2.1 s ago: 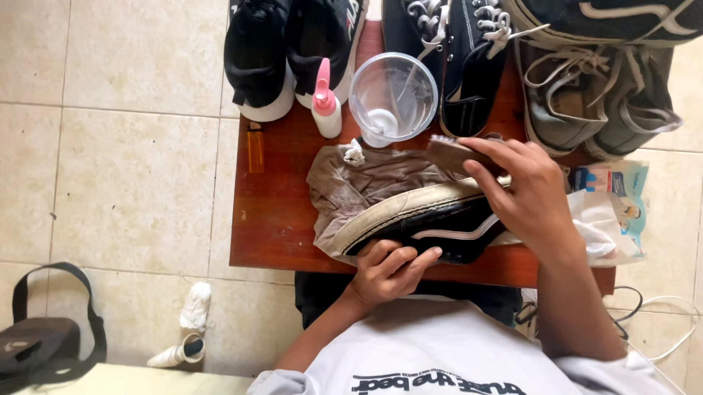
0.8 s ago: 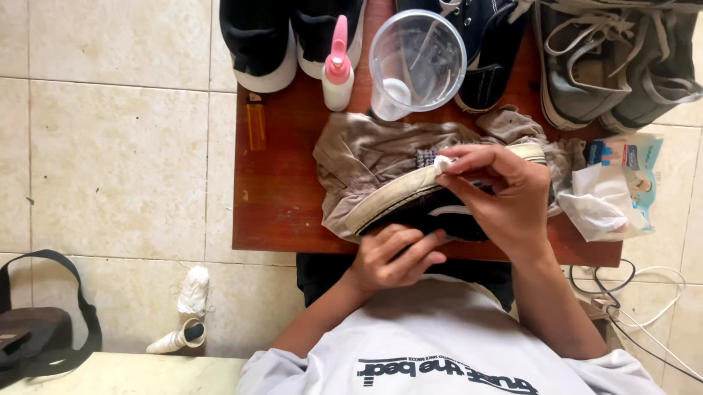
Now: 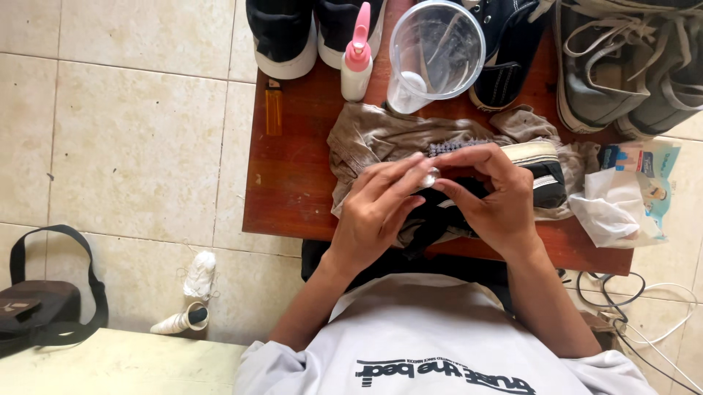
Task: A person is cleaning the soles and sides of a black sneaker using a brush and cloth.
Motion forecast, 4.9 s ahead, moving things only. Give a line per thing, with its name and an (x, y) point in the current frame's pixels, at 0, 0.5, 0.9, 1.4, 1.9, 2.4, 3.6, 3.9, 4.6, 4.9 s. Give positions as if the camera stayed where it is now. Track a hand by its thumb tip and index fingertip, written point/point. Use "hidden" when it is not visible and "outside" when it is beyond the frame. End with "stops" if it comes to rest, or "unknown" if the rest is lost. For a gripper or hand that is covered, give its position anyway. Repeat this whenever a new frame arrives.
black sneaker with white stripe: (453, 189) (460, 189) (463, 185) (461, 185) (461, 186) (461, 186) (476, 184) (476, 188) (485, 192) (479, 190)
small crumpled white wipe: (429, 176) (423, 178) (432, 170) (385, 187) (376, 194) (368, 200) (452, 166) (401, 190) (446, 170) (451, 174)
left hand: (426, 195)/(430, 164) (417, 188)/(423, 173) (424, 173)/(433, 164) (387, 196)/(393, 187) (404, 188)/(410, 181) (371, 207)/(374, 200) (452, 174)/(463, 171) (399, 200)/(406, 193) (447, 181)/(440, 162) (452, 207)/(437, 158)
right hand: (435, 178)/(446, 156) (435, 185)/(443, 163) (433, 180)/(442, 159) (435, 187)/(443, 163) (434, 189)/(444, 163) (435, 189)/(444, 163) (437, 190)/(451, 166) (437, 193)/(454, 171) (448, 185)/(448, 169) (453, 178)/(461, 176)

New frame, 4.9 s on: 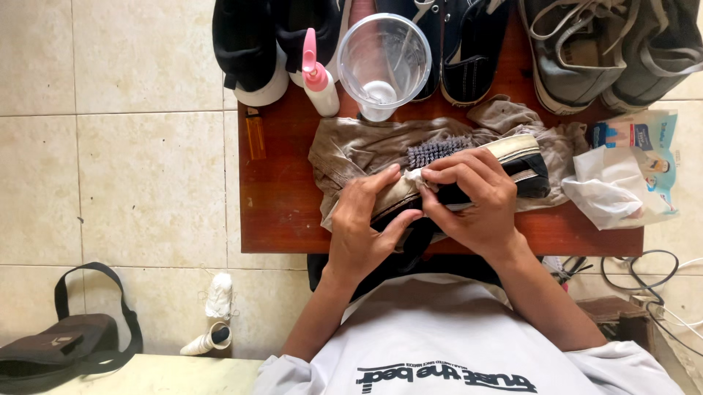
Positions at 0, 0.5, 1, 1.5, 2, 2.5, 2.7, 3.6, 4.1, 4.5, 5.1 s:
black sneaker with white stripe: (445, 191) (453, 198) (455, 200) (458, 198) (456, 201) (456, 201) (463, 199) (436, 206) (437, 203) stops
small crumpled white wipe: (417, 178) (493, 161) (488, 168) (491, 167) (453, 178) (458, 178) (531, 151) (507, 158) (488, 161) (469, 176) (478, 164)
left hand: (421, 210)/(396, 165) (426, 217)/(406, 186) (427, 218)/(408, 190) (429, 221)/(411, 193) (430, 224)/(414, 199) (443, 223)/(438, 183) (451, 220)/(438, 181) (437, 222)/(421, 188) (441, 219)/(425, 187) stops
right hand: (420, 181)/(426, 178) (494, 162)/(499, 170) (487, 166)/(494, 171) (488, 165)/(493, 169) (453, 187)/(458, 190) (460, 184)/(466, 187) (526, 156)/(536, 159) (506, 163)/(512, 167) (483, 169)/(492, 172) (462, 181)/(469, 184) (472, 171)/(482, 172)

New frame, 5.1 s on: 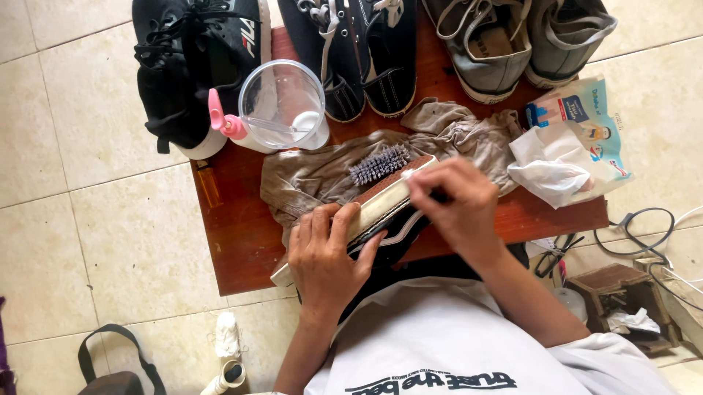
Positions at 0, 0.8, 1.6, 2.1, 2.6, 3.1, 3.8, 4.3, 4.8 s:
black sneaker with white stripe: (373, 217) (360, 214) (354, 222) (379, 210) (366, 196) (360, 198) (373, 204) (362, 190) (362, 195)
small crumpled white wipe: (408, 174) (432, 166) (434, 167) (461, 170) (429, 188) (436, 174) (460, 157) (382, 196) (377, 195)
left hand: (382, 231)/(357, 207) (342, 200)/(335, 186) (364, 242)/(365, 247) (375, 220)/(365, 216) (358, 186)/(340, 166) (346, 246)/(384, 210) (356, 253)/(361, 214) (346, 233)/(333, 204) (351, 242)/(338, 213)
right hand: (405, 182)/(413, 181) (432, 169)/(433, 160) (435, 171)/(436, 164) (464, 173)/(471, 167) (424, 192)/(429, 189) (434, 178)/(439, 170) (459, 161)/(475, 151) (377, 202)/(378, 200) (372, 209)/(371, 210)

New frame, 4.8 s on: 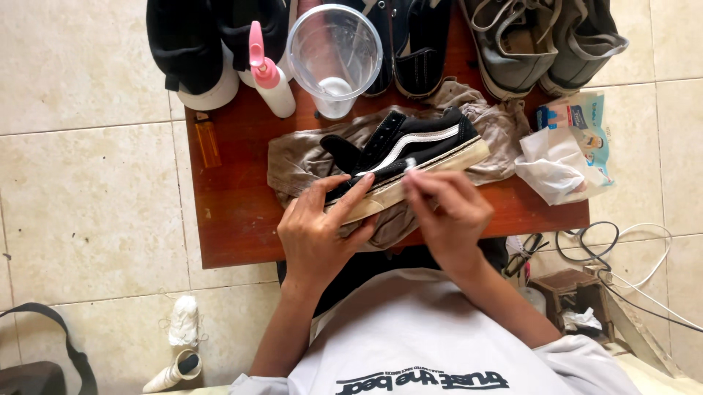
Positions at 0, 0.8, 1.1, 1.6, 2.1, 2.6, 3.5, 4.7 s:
black sneaker with white stripe: (395, 162) (392, 166) (388, 165) (391, 167) (388, 165) (387, 169) (382, 170) (386, 174)
small crumpled white wipe: (411, 165) (433, 163) (375, 194) (383, 208) (378, 207) (326, 208) (306, 203) (291, 208)
left hand: (373, 212)/(370, 177) (373, 214)/(369, 178) (371, 212)/(350, 165) (381, 217)/(381, 196) (377, 219)/(380, 208) (325, 209)/(324, 199) (307, 210)/(305, 199) (286, 210)/(289, 200)
right hand: (402, 179)/(405, 178) (425, 172)/(430, 170) (373, 203)/(372, 203) (381, 212)/(387, 179) (378, 206)/(374, 193) (376, 206)/(371, 189) (375, 208)/(371, 190) (375, 212)/(372, 194)

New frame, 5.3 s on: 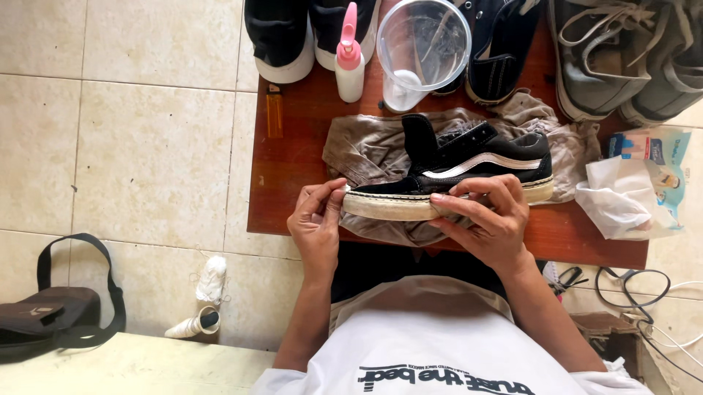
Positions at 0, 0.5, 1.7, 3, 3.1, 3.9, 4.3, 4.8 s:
black sneaker with white stripe: (448, 178) (450, 176) (453, 176) (474, 180) (474, 183) (477, 188) (475, 190) (473, 193)
small crumpled white wipe: (345, 189) (349, 164) (373, 104) stops
left hand: (342, 189)/(343, 178) (358, 175)/(345, 155) (368, 162)/(380, 156) (356, 206)/(414, 156) (358, 209)/(412, 156) (440, 241)/(451, 161) (445, 246)/(439, 154) (448, 149)/(447, 126)
right hand: (429, 216)/(434, 197) (431, 218)/(435, 200) (437, 221)/(441, 199) (529, 181)/(576, 141) (540, 173)/(568, 147) (453, 215)/(477, 188) (490, 200)/(491, 210) (493, 193)/(491, 213)

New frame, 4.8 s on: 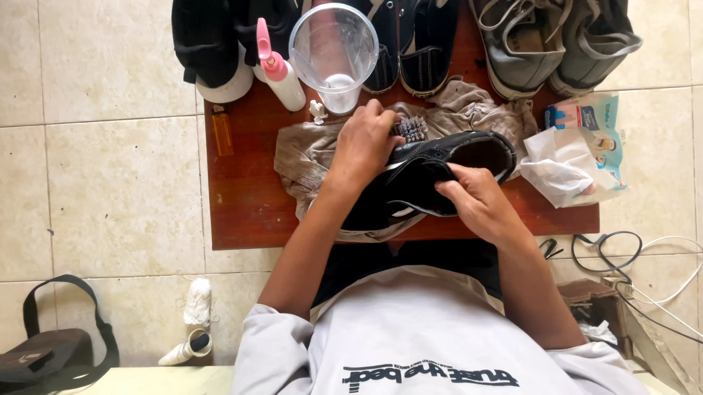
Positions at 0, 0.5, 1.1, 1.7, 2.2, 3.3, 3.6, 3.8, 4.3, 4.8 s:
black sneaker with white stripe: (423, 184) (419, 185) (423, 182) (420, 188) (416, 185) (425, 194) (429, 194) (428, 186) (413, 164) (419, 148)
small shoe brush: (404, 131) (397, 129) (386, 173) (311, 201) (358, 197) (395, 160) (404, 169) (370, 157) (396, 179) (400, 186)
left hand: (402, 145)/(398, 123) (398, 145)/(391, 122) (387, 190)/(384, 155) (319, 205)/(323, 179) (370, 213)/(377, 189) (406, 170)/(415, 147) (414, 184)/(424, 158) (379, 169)/(370, 131) (412, 195)/(399, 157) (416, 202)/(401, 163)
right hand: (442, 182)/(443, 202) (445, 178)/(430, 191) (443, 176)/(418, 165) (454, 182)/(435, 181) (446, 191)/(453, 211) (448, 186)/(442, 178) (451, 196)/(448, 185) (453, 193)/(448, 181) (430, 175)/(426, 164) (414, 199)/(407, 182)

